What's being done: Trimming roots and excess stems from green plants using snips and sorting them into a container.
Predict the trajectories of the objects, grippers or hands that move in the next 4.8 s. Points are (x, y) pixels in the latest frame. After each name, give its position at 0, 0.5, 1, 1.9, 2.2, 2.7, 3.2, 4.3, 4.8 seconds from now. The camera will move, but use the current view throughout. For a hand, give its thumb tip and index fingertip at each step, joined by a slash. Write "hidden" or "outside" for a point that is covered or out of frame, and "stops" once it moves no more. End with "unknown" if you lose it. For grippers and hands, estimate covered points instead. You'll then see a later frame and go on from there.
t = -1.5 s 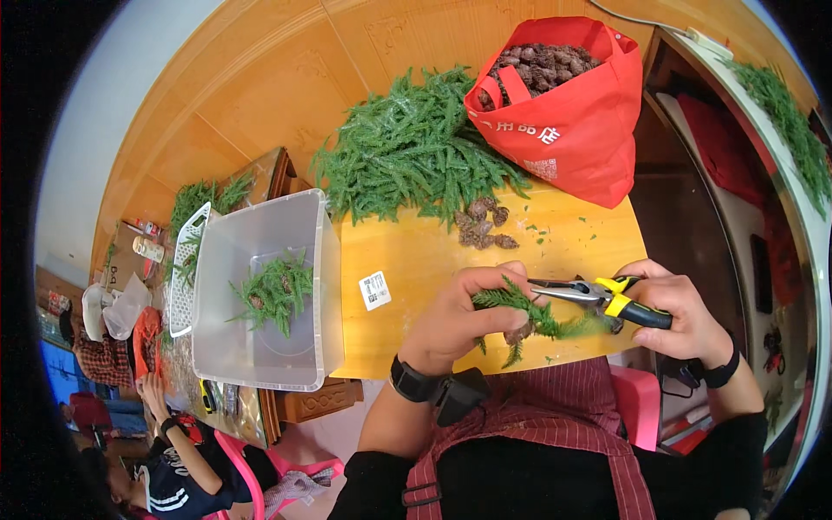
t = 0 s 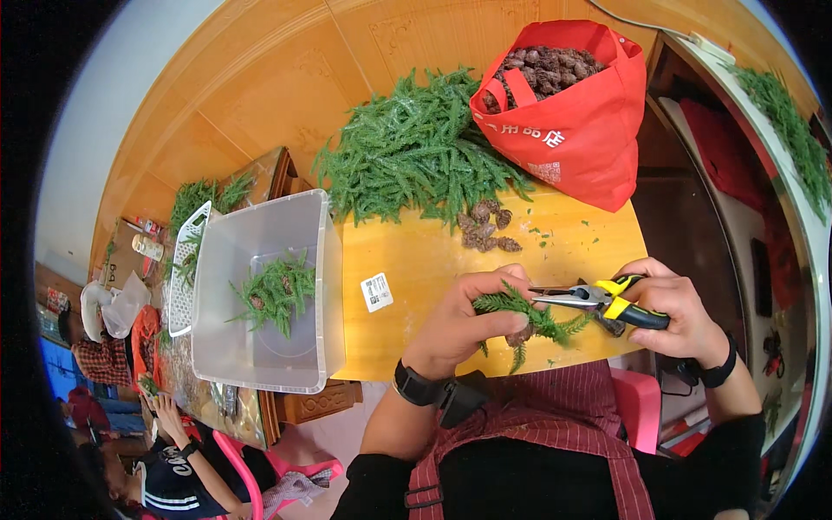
yellow and black needle-nose pliers: (602, 298) (599, 303) (601, 284) (603, 285) (603, 287) (608, 299) (617, 310) (614, 337) (625, 329)
green sprig with pine cone: (523, 317) (523, 323) (512, 283) (514, 280) (514, 279) (517, 281) (528, 293) (533, 297) (528, 280)
left hand: (518, 329)/(532, 302) (514, 329)/(536, 282) (519, 292)/(526, 272) (519, 295)/(518, 270) (518, 296)/(516, 271) (519, 299)/(522, 275) (525, 313)/(538, 292) (539, 316)/(540, 296) (519, 303)/(539, 287)
right hand: (628, 343)/(633, 318) (620, 343)/(630, 319) (627, 331)/(647, 318) (627, 328)/(635, 312) (625, 332)/(643, 315) (648, 350)/(670, 316) (664, 318)/(651, 334) (657, 336)/(655, 380) (666, 355)/(645, 374)

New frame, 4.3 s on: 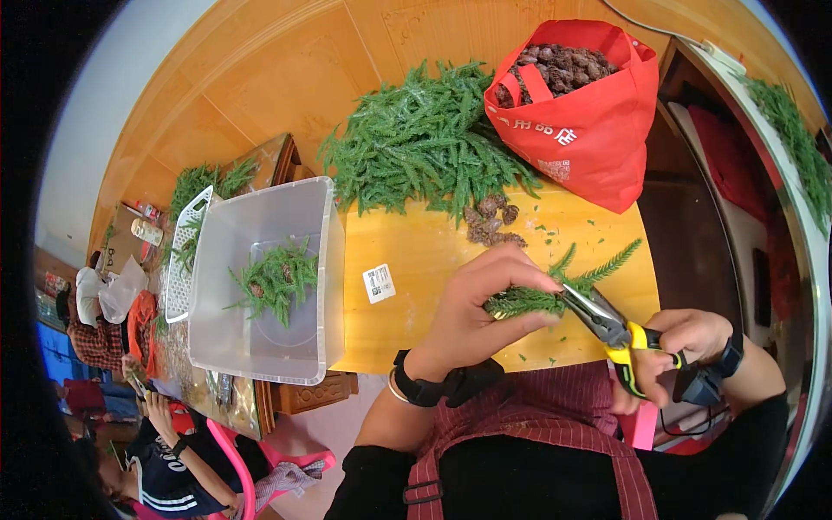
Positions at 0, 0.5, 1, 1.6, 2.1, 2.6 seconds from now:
yellow and black needle-nose pliers: (620, 338) (631, 330) (613, 289) (613, 287) (617, 290) (619, 279)
green sprig with pine cone: (543, 294) (538, 276) (523, 278) (525, 286) (528, 292) (528, 275)
left hand: (547, 313)/(551, 293) (528, 300)/(550, 284) (527, 296)/(522, 274) (531, 300)/(531, 277) (536, 302)/(538, 280) (533, 289)/(529, 270)
right hand: (663, 339)/(658, 382) (671, 358)/(649, 376) (632, 336)/(638, 295) (633, 319)/(647, 295) (631, 327)/(665, 304) (628, 323)/(647, 291)

